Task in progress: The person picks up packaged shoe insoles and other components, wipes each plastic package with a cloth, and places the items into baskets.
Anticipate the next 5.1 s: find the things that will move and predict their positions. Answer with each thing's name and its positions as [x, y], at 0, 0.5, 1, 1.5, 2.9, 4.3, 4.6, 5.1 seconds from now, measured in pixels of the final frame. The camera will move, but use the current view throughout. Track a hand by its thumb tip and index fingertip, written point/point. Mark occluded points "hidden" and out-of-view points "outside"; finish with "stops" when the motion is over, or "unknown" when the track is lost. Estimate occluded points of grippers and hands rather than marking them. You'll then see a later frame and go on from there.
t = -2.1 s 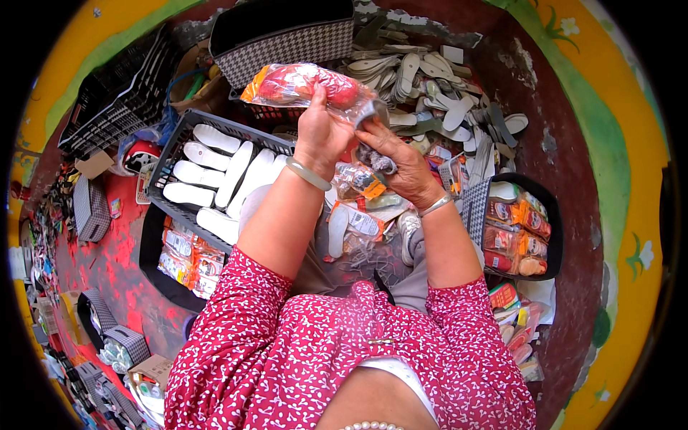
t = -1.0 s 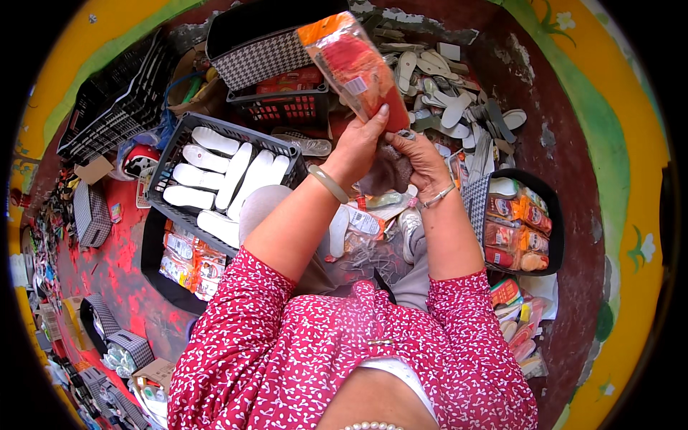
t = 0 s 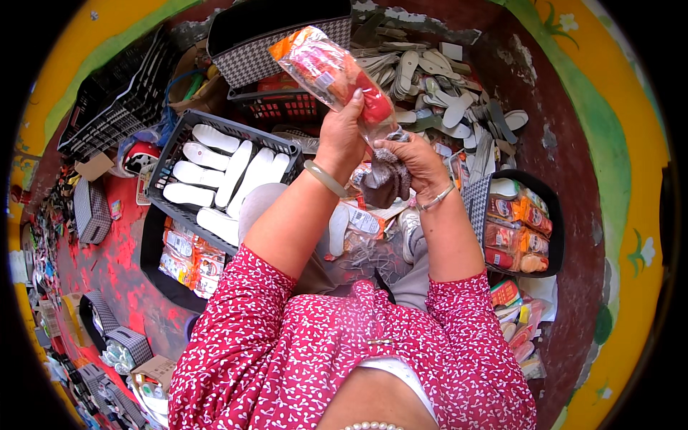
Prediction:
red insoles in orange-trimmed plastic package: [335, 80] [284, 79] [402, 114] [432, 114] [385, 162] [393, 171] stops
gray wiping cloth: [382, 177] [415, 167] [436, 157] [441, 159] [404, 130] [416, 151] [415, 151] [429, 152]
left hand: [357, 92]/[366, 84] [300, 70]/[307, 62] [400, 141]/[408, 122] [354, 88]/[373, 97] [392, 112]/[402, 104] [414, 148]/[419, 132] [411, 138]/[420, 130] [410, 135]/[419, 137]
right hand: [378, 141]/[374, 136] [409, 152]/[407, 141] [454, 118]/[433, 121] [474, 115]/[461, 109] [463, 112]/[435, 91] [435, 112]/[429, 115] [427, 112]/[423, 115] [465, 113]/[450, 115]

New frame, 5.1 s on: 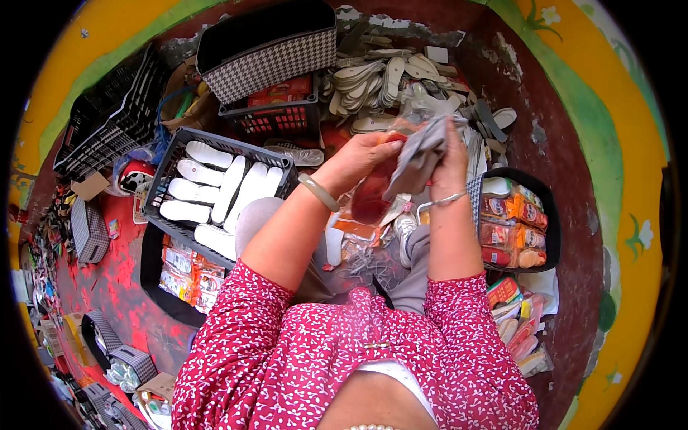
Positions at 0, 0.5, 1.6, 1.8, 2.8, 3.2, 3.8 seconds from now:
red insoles in orange-trimmed plastic package: [382, 177] [378, 181] [379, 183] [377, 169] [393, 157] [387, 153] [333, 113]
gray wiping cloth: [419, 157] [463, 133] [438, 137] [473, 135] [430, 151] [473, 129] [342, 149]
left hand: [398, 143]/[408, 144] [396, 150]/[399, 139] [397, 161]/[410, 151] [388, 142]/[402, 131] [406, 156]/[412, 148] [382, 137]/[398, 139] [316, 100]/[340, 101]
right hand: [452, 117]/[438, 119] [473, 125]/[459, 114] [451, 117]/[451, 127] [503, 116]/[481, 112] [438, 121]/[434, 116] [492, 118]/[487, 111] [359, 168]/[346, 137]

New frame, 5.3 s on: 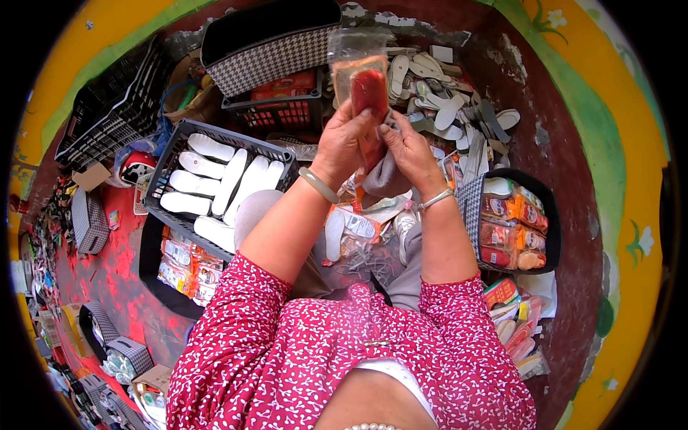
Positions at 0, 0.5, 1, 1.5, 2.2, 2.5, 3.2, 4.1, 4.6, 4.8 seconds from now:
red insoles in orange-trimmed plastic package: [365, 102] [350, 76] [348, 115] [389, 170] [353, 117] [394, 174] [431, 212] [546, 250] [523, 241] [522, 243]
gray wiping cloth: [385, 174] [386, 164] [412, 149] [391, 105] [422, 166] [432, 181] [422, 286] [540, 274] [513, 257] [509, 257]
left hand: [366, 111]/[374, 94] [324, 83]/[322, 73] [336, 92]/[343, 75] [383, 125]/[409, 122] [329, 94]/[366, 81] [395, 169]/[412, 132] [428, 234]/[454, 182] [391, 148]/[414, 148] [382, 153]/[395, 154] [380, 156]/[391, 158]
right hand: [382, 127]/[387, 112] [380, 139]/[386, 125] [428, 119]/[414, 106] [402, 119]/[409, 96] [454, 148]/[444, 127] [446, 160]/[440, 145] [440, 258]/[431, 233] [553, 257]/[545, 253] [536, 245]/[533, 250] [529, 249]/[529, 256]

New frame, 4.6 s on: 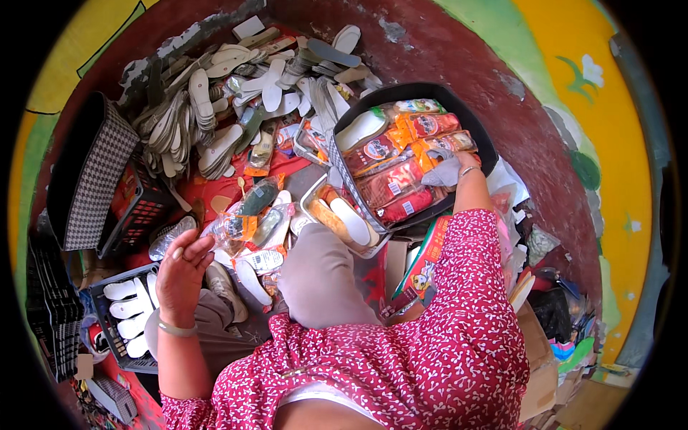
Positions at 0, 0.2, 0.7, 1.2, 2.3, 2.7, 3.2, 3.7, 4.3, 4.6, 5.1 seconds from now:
gray wiping cloth: [442, 172] [439, 173] [442, 175] [450, 177] [301, 205] [294, 209] [297, 211] [290, 219] [278, 217] [238, 248] [222, 275]
gray insoles in clear package with orange header: [229, 229] [229, 229] [229, 229] [229, 229] [231, 227] [244, 235] [164, 235] stops
dark green insoles in package with orange header: [259, 197] [259, 197] [259, 197] [259, 197] [259, 197] [259, 197] [259, 197] [262, 199] [200, 168] [155, 167] [141, 228]
left hand: [172, 252]/[192, 229] [174, 254]/[194, 234] [185, 260]/[202, 238] [165, 252]/[181, 231] [247, 232]/[248, 232] [253, 236]/[252, 236] [205, 230]/[205, 230] [247, 217]/[242, 210] [204, 190]/[206, 181] [174, 198]/[170, 175] [115, 228]/[124, 211]
right hand: [458, 145]/[460, 151] [455, 152]/[461, 158] [438, 148]/[450, 137] [438, 151]/[451, 137] [307, 148]/[291, 157] [294, 158]/[280, 165] [301, 158]/[281, 163] [294, 161]/[277, 170] [270, 167]/[261, 171] [207, 207]/[206, 201] [190, 244]/[191, 241]

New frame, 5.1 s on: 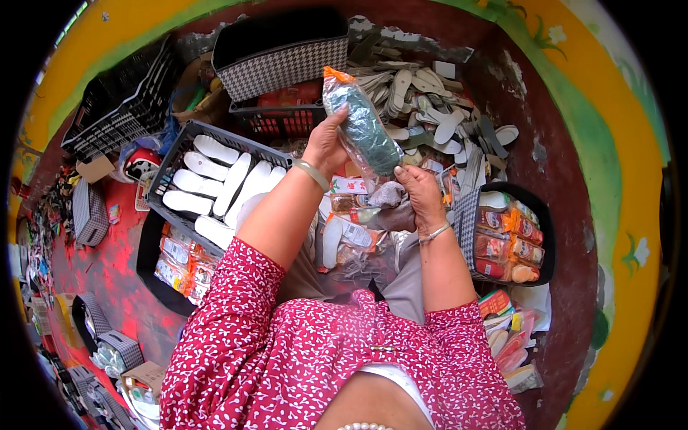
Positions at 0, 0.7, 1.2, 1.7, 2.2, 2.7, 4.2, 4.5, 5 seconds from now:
gray wiping cloth: [392, 206] [401, 207] [383, 208] [406, 153] [453, 164] [439, 154] [436, 197] [441, 204] [421, 210]
dark green insoles in package with orange header: [362, 127] [371, 128] [375, 126] [395, 130] [416, 178] [409, 173] [403, 134] [417, 177] [387, 196]
left hand: [348, 105]/[358, 104] [363, 115]/[367, 105] [381, 145]/[386, 120] [389, 173]/[405, 135] [388, 212]/[422, 171] [393, 204]/[420, 165] [385, 156]/[402, 121] [402, 194]/[421, 172] [403, 169]/[415, 158]
right hand: [397, 169]/[389, 169] [404, 174]/[399, 174] [394, 173]/[389, 170] [425, 163]/[422, 137] [462, 146]/[453, 139] [453, 151]/[457, 135] [452, 156]/[443, 144] [452, 163]/[446, 148] [424, 166]/[416, 162]

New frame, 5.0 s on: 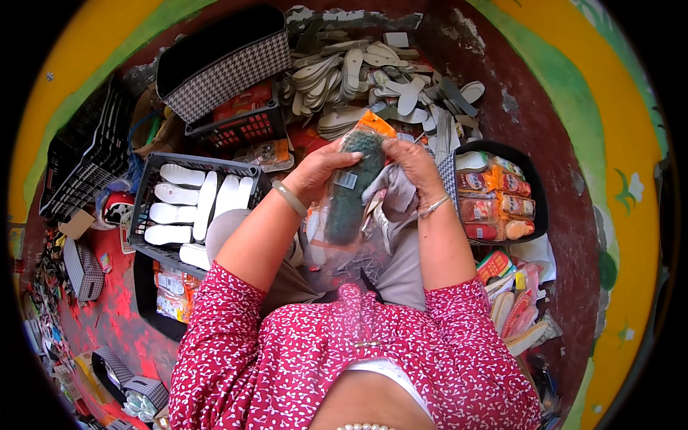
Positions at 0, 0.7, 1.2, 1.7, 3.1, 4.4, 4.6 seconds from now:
gray wiping cloth: [392, 191] [414, 176] [354, 144] [411, 143] [395, 149] [326, 177] [349, 192]
dark green insoles in package with orange header: [353, 185] [354, 194] [350, 205] [340, 170] [339, 179] [298, 122] [327, 130]
left hand: [361, 155]/[373, 139] [362, 167]/[374, 145] [365, 178]/[377, 145] [341, 156]/[357, 116] [349, 160]/[363, 126] [319, 128]/[298, 104] [314, 101]/[302, 96]
right hand: [385, 145]/[377, 142] [424, 135]/[419, 133] [358, 149]/[355, 130] [423, 126]/[410, 120] [401, 101]/[402, 101] [318, 186]/[328, 156] [330, 162]/[325, 150]

